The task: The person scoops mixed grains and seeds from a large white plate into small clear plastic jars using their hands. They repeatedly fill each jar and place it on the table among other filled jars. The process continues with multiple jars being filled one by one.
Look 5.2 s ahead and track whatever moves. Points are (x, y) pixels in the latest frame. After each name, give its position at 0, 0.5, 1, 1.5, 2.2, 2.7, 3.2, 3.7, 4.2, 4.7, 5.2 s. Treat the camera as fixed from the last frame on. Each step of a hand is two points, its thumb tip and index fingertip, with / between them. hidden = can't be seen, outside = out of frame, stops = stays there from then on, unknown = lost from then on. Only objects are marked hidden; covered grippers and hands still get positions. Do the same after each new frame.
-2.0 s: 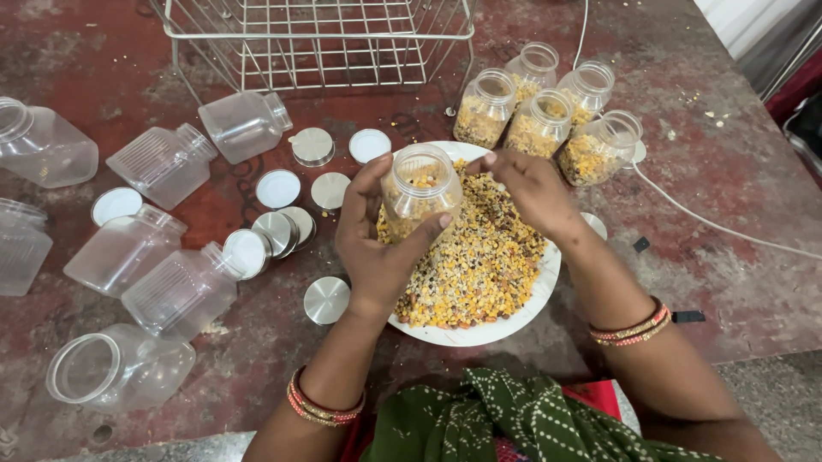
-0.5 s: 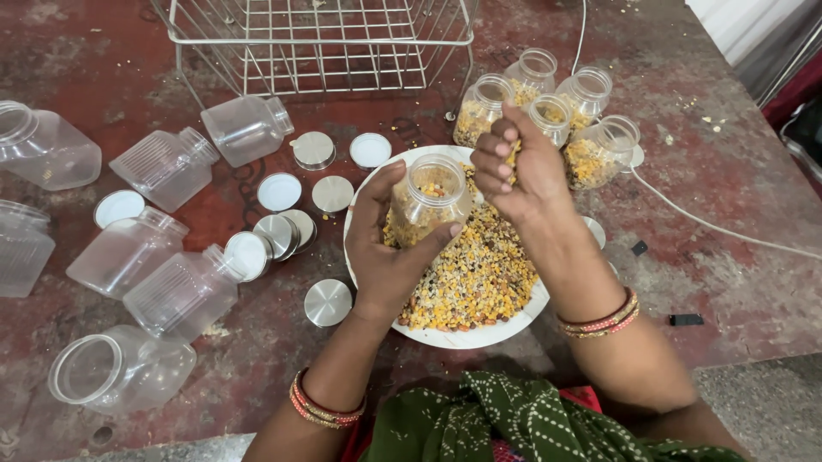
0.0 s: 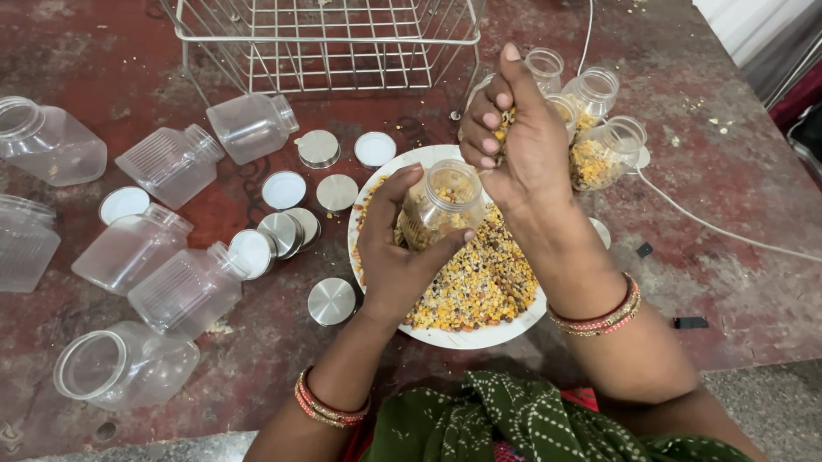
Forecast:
small clear plastic jar: (443, 207) (442, 206) (442, 207) (443, 206) (443, 208) (444, 207) (430, 197) (444, 208) (435, 206) (438, 207) (450, 215)
left hand: (465, 235)/(416, 175) (466, 236)/(418, 175) (467, 237)/(420, 175) (469, 236)/(420, 174) (470, 237)/(420, 176) (470, 238)/(421, 176) (423, 211)/(387, 158) (416, 227)/(390, 156) (435, 223)/(385, 167) (446, 230)/(400, 172) (463, 243)/(418, 178)
right hand: (520, 49)/(510, 107) (515, 51)/(502, 107) (516, 51)/(503, 108) (513, 55)/(504, 110) (506, 66)/(505, 122) (498, 71)/(510, 131) (481, 177)/(466, 189) (468, 231)/(469, 210) (448, 193)/(454, 212) (499, 119)/(504, 149) (503, 64)/(494, 120)

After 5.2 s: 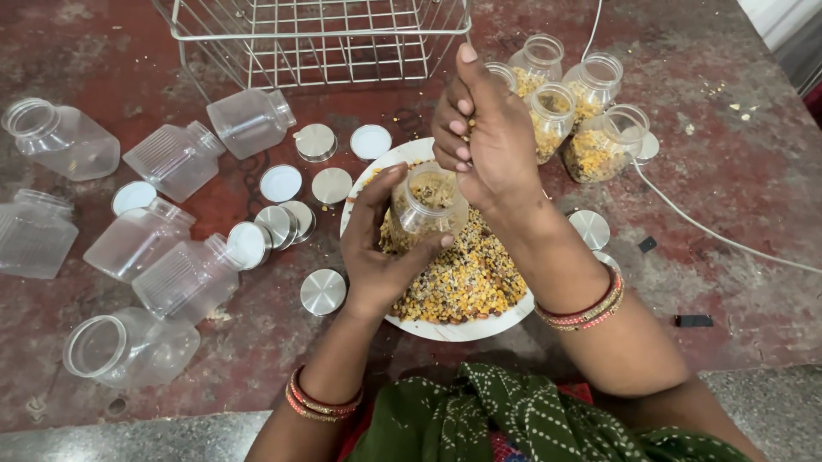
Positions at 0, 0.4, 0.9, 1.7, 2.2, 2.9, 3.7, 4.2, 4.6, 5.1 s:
small clear plastic jar: (426, 209) (428, 209) (412, 206) (537, 165) (569, 155) (576, 140) stops
small clear plastic jar: (132, 348) (132, 348) (132, 348) (132, 348) (132, 348) (132, 348) (132, 348) (89, 365) (266, 286) (409, 180)
left hand: (446, 237)/(399, 172) (447, 238)/(399, 172) (428, 231)/(379, 170) (579, 178)/(534, 113) (604, 176)/(570, 122) (592, 178)/(551, 115) (169, 330)/(29, 350) (141, 344)/(19, 372) (320, 303)/(226, 251) (451, 196)/(394, 134)
right hand: (476, 53)/(472, 111) (473, 56)/(474, 114) (511, 82)/(509, 121) (584, 181)/(577, 170) (607, 178)/(600, 156) (600, 168)/(609, 162) (398, 271)/(391, 255) (416, 215)/(437, 219) (456, 161)/(459, 187) (477, 132)/(488, 166)

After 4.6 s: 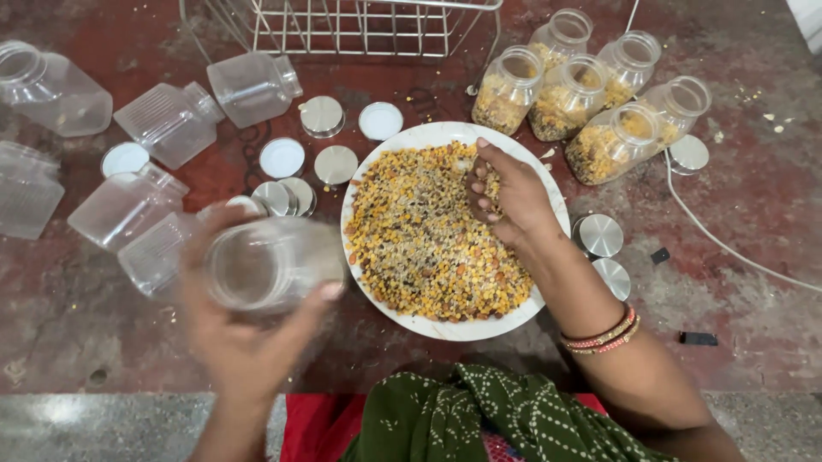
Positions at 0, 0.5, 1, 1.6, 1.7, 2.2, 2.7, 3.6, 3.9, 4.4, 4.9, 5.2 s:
small clear plastic jar: (272, 264) (434, 163) (478, 193) (480, 191) (479, 189) (477, 189) (477, 189) (479, 192) (480, 192) (482, 191) (479, 195) (474, 195)
left hand: (329, 289)/(231, 226) (481, 185)/(424, 110) (507, 220)/(470, 139) (508, 219)/(470, 139) (509, 220)/(471, 141) (508, 214)/(473, 137) (509, 218)/(471, 136) (509, 218)/(472, 139) (509, 221)/(473, 140) (511, 220)/(476, 140) (508, 221)/(475, 140) (508, 222)/(468, 139)
right hand: (484, 144)/(485, 173) (512, 114)/(520, 154) (568, 39)/(554, 104) (551, 43)/(538, 113) (549, 42)/(540, 113) (549, 41)/(535, 115) (547, 41)/(536, 114) (536, 51)/(536, 118) (535, 52)/(534, 119) (541, 55)/(540, 122) (535, 69)/(526, 142) (585, 73)/(557, 143)

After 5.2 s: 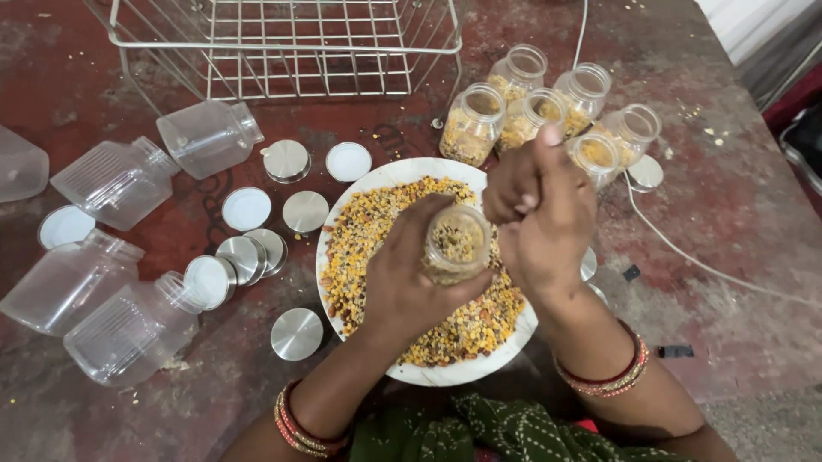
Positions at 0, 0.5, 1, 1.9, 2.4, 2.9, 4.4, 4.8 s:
small clear plastic jar: (455, 245) (417, 228) (419, 228) (424, 229) (443, 241) (444, 240) (421, 227) (411, 224)
left hand: (493, 275)/(447, 196) (458, 252)/(402, 181) (463, 253)/(405, 182) (464, 257)/(415, 184) (479, 272)/(432, 195) (476, 272)/(431, 196) (466, 257)/(407, 180) (456, 248)/(392, 175)
right hand: (563, 137)/(539, 201) (510, 223)/(489, 220) (457, 252)/(459, 228) (521, 141)/(508, 182) (542, 115)/(517, 164) (535, 121)/(520, 173) (543, 149)/(534, 188) (452, 251)/(458, 226)

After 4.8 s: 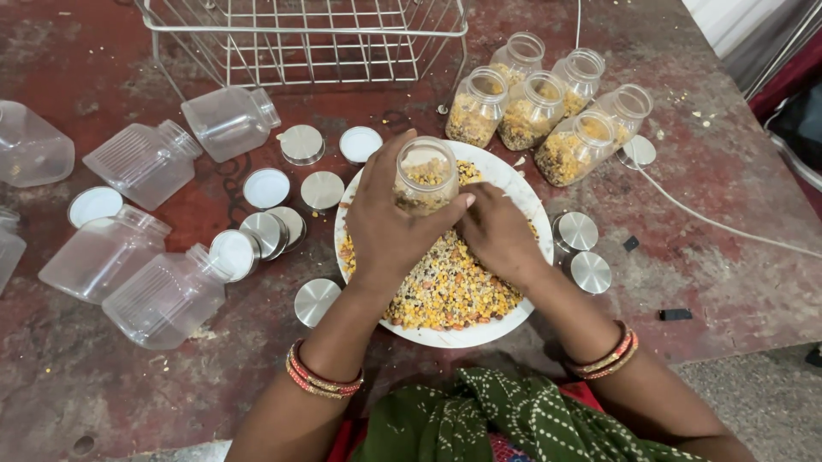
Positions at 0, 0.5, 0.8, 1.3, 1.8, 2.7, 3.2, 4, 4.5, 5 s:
small clear plastic jar: (425, 177) (425, 179) (433, 183) (437, 186) (448, 192) (451, 195) (451, 194) (452, 194) (430, 176) (431, 178)
left hand: (466, 198)/(408, 131) (467, 201)/(410, 134) (469, 209)/(418, 139) (474, 212)/(423, 144) (482, 221)/(436, 151) (483, 224)/(440, 151) (482, 225)/(441, 153) (483, 224)/(441, 152) (471, 203)/(415, 136) (470, 205)/(417, 137)
right hand: (459, 215)/(464, 193) (462, 200)/(456, 193) (492, 146)/(492, 172) (515, 102)/(517, 135) (537, 59)/(523, 104) (523, 64)/(511, 114) (522, 66)/(514, 116) (523, 73)/(520, 120) (489, 161)/(473, 174) (472, 222)/(486, 209)

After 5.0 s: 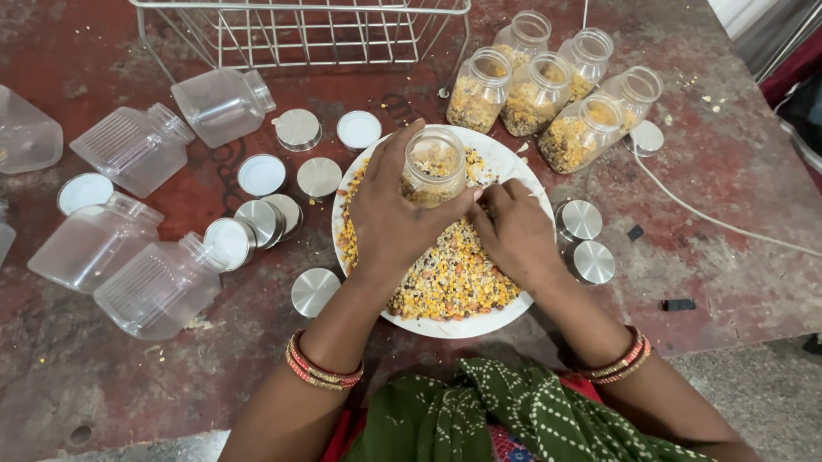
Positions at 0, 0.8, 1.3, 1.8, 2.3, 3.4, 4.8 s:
right hand: (474, 212)/(489, 199) (498, 144)/(503, 167) (535, 49)/(530, 97) (510, 28)/(501, 89) (507, 30)/(500, 90) (537, 48)/(532, 97) (496, 132)/(499, 158)

